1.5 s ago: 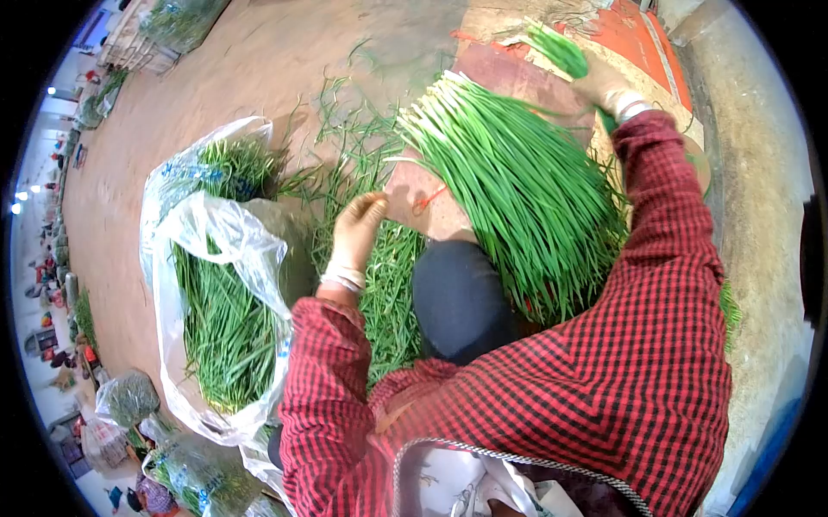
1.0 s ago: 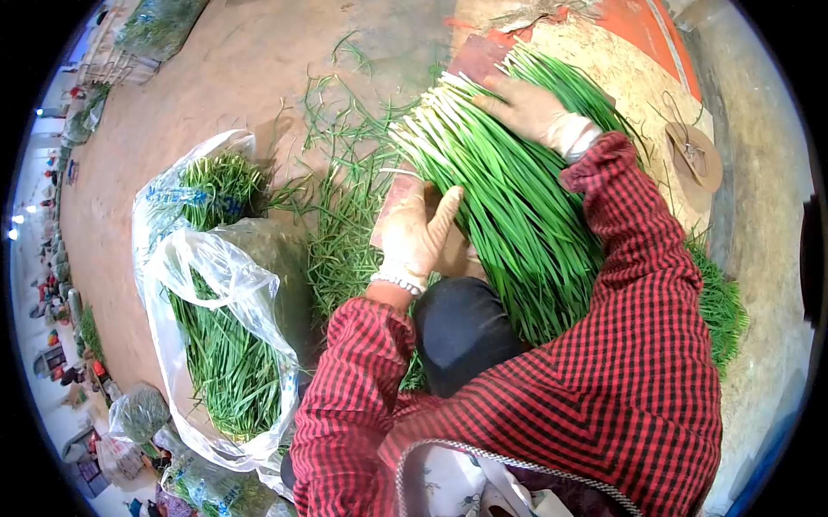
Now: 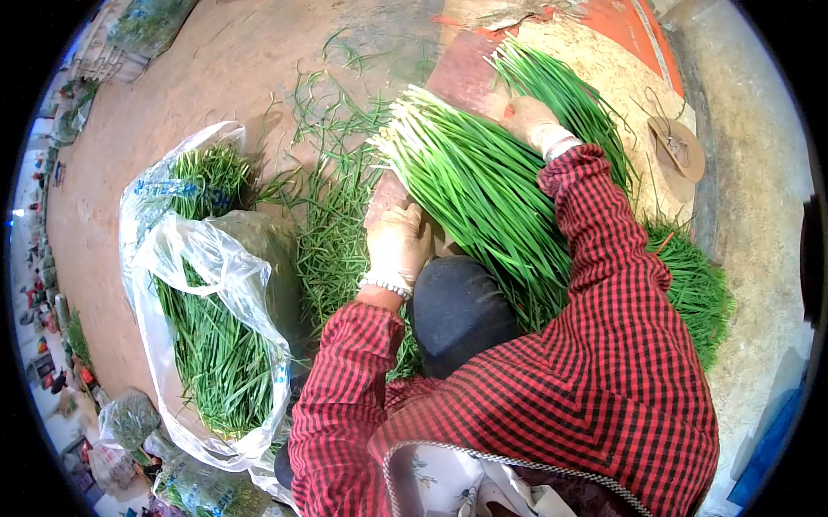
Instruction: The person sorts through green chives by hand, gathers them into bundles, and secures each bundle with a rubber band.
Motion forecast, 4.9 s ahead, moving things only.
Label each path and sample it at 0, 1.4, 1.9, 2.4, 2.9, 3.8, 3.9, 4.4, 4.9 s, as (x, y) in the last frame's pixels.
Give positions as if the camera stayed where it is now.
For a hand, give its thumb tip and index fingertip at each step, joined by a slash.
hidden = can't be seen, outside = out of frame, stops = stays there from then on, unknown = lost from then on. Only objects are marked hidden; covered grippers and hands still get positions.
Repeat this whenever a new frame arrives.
large bundle of green chives: (485, 191) (477, 241) (484, 246) (489, 245) (491, 243) (490, 240) (491, 242) (465, 255) (490, 168)
red tie band: (510, 111) (453, 199) (454, 195) (456, 178) (458, 183) (458, 177) (458, 174) (441, 230) (448, 186)
left hand: (430, 227)/(418, 213) (456, 212)/(456, 218) (455, 213)/(457, 219) (454, 201)/(459, 207) (458, 201)/(459, 210) (461, 193)/(460, 200) (461, 193)/(461, 201) (422, 185)/(415, 152) (394, 212)/(384, 183)
right hand: (493, 121)/(510, 116) (447, 175)/(442, 162) (459, 189)/(448, 178) (466, 191)/(452, 168) (463, 188)/(451, 170) (461, 185)/(452, 168) (462, 178)/(453, 164) (448, 203)/(448, 197) (455, 173)/(453, 169)

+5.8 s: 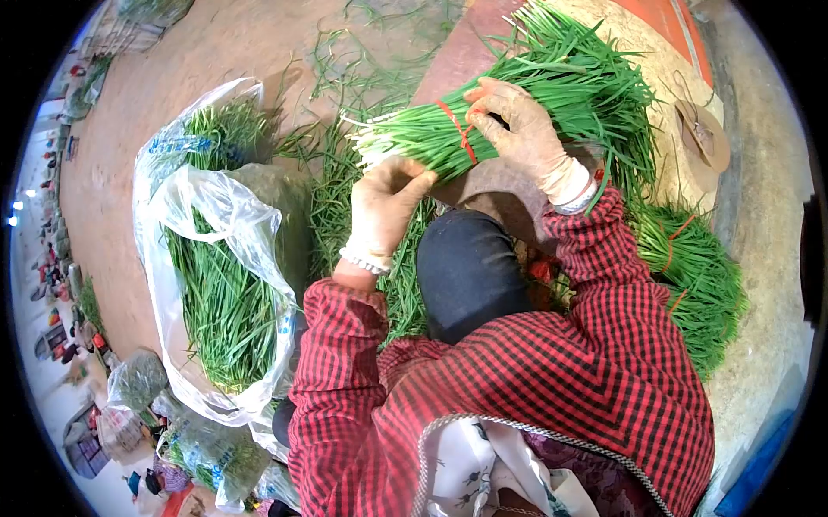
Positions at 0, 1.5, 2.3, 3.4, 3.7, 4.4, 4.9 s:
large bundle of green chives: (517, 114) (536, 118) (541, 122) (529, 119) (542, 120) (544, 122) (537, 110)
red tie band: (462, 133) (469, 133) (474, 147) (473, 146) stops
left hand: (427, 179)/(423, 180) (403, 165)/(366, 75) (478, 174)/(455, 113) stops
right hand: (474, 118)/(471, 113) (492, 163)/(491, 157) (581, 105)/(600, 89) (543, 105)/(554, 103) (626, 95)/(626, 96) (625, 101)/(613, 102) (542, 138)/(546, 141)

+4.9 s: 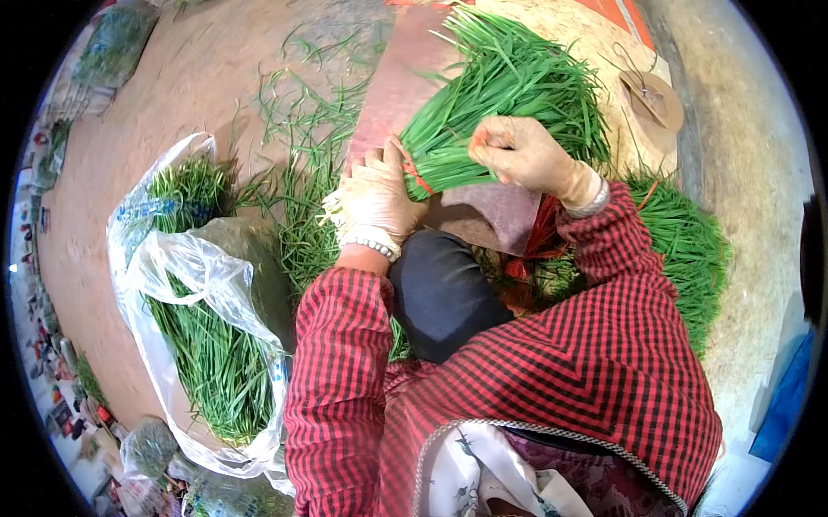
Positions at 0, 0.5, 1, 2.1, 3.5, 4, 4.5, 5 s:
large bundle of green chives: (468, 124) (446, 119) (464, 91) (421, 112) (184, 382) (209, 448) (213, 449) (215, 443)
red tie band: (411, 168) (391, 156) (379, 163) (368, 167) (231, 387) (240, 438) (237, 438) (233, 432)
left hand: (425, 198)/(389, 143) (413, 186)/(388, 147) (440, 191)/(406, 87) (402, 213)/(341, 163) (231, 393)/(223, 360) (231, 456)/(228, 427) (234, 458)/(221, 434) (229, 450)/(218, 433)
right hand: (474, 153)/(480, 154) (459, 212)/(456, 185) (430, 194)/(426, 129) (382, 177)/(381, 181) (290, 420)/(279, 402) (348, 443)/(356, 437) (289, 453)/(276, 456) (340, 436)/(334, 427)

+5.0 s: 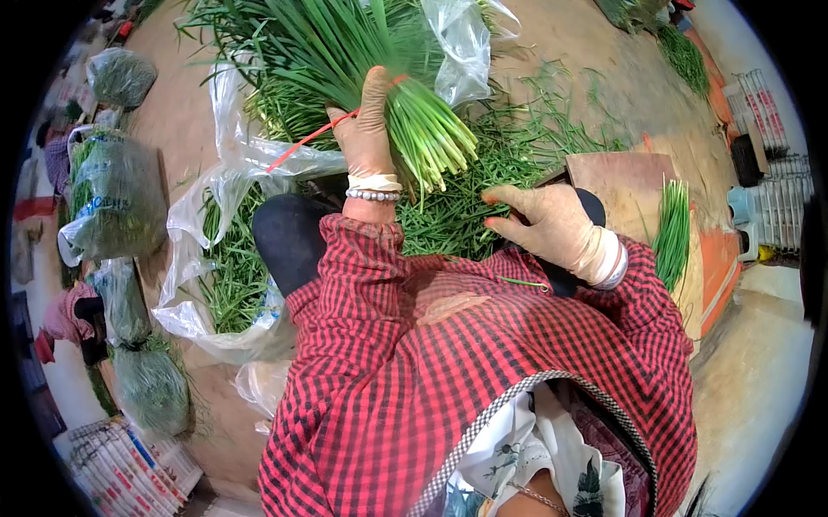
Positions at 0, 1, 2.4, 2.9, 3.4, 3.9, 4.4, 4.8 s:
large bundle of green chives: (356, 58) (360, 62) (272, 108) (271, 124) (328, 90) (377, 78) (432, 108) (194, 335)
red tie band: (392, 84) (399, 89) (323, 118) (315, 146) (387, 161) (406, 150) (412, 73) (148, 301)
left hand: (382, 75)/(351, 69) (393, 79)/(351, 73) (241, 147)/(279, 82) (241, 164)/(291, 91) (296, 144)/(367, 94) (350, 97)/(412, 92) (359, 152)/(345, 136) (211, 367)/(175, 293)
right hand: (495, 218)/(496, 208) (456, 194)/(451, 182) (425, 227)/(421, 250) (513, 184)/(508, 151) (458, 182)/(460, 175) (533, 176)/(517, 118) (435, 109)/(424, 73) (277, 322)/(148, 282)

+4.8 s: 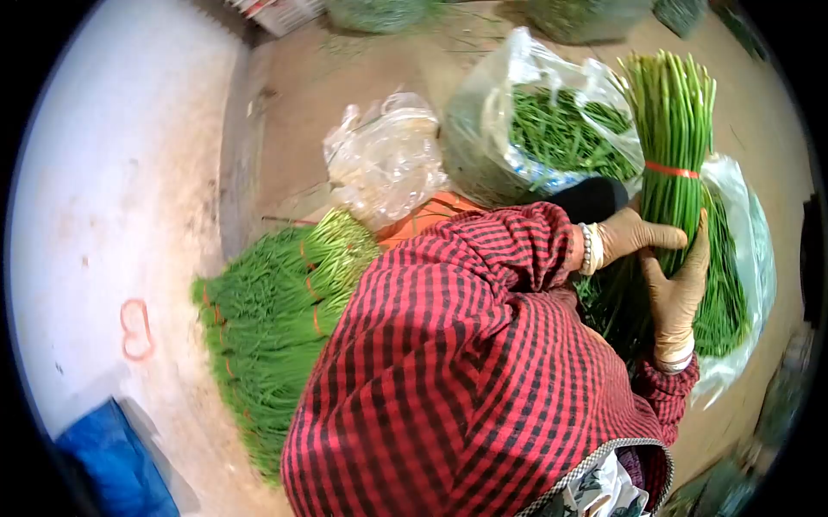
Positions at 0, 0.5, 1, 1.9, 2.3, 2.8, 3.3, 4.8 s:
large bundle of green chives: (670, 213) (358, 155) (189, 288) (224, 274) hidden hidden hidden hidden
red tie band: (673, 171) (266, 80) (134, 283) (274, 232) hidden hidden hidden hidden
left hand: (682, 243)/(684, 208) (322, 116)/(333, 104) (154, 277)/(155, 274) (276, 229)/(251, 213) (512, 135)/(531, 125) (625, 410)/(633, 413) (582, 449)/(585, 450) (397, 496)/(395, 497)
right hand: (652, 253)/(703, 213) (584, 198)/(577, 157) (558, 200)/(568, 195) (573, 210)/(580, 205) (640, 330)/(656, 320) (426, 501)/(427, 493) (409, 454)/(404, 455) (400, 504)/(402, 499)

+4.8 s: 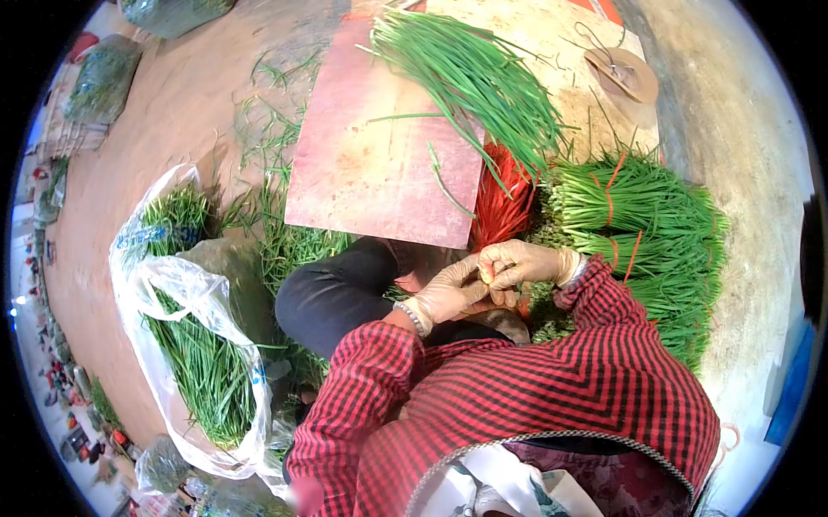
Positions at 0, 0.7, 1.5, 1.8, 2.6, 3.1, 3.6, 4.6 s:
small bunch of green chives: (479, 78) (479, 78) (449, 54) (506, 105) (288, 418) (289, 418) (295, 405) (257, 433)
red tie band: (488, 275) (364, 156) (354, 117) (346, 108) (285, 174) stops
left hand: (493, 290)/(501, 274) (330, 149)/(348, 154) (359, 173)/(353, 174) (355, 171)/(346, 175) (246, 428)/(244, 393) (236, 425)/(225, 391) (243, 407)/(232, 387) (227, 504)/(227, 500)
right hand: (492, 285)/(489, 280) (491, 249)/(498, 254) (425, 65)/(436, 27) (474, 70)/(479, 45) (193, 433)/(221, 424) (142, 347)/(144, 329) (224, 410)/(219, 394) (64, 310)/(72, 309)

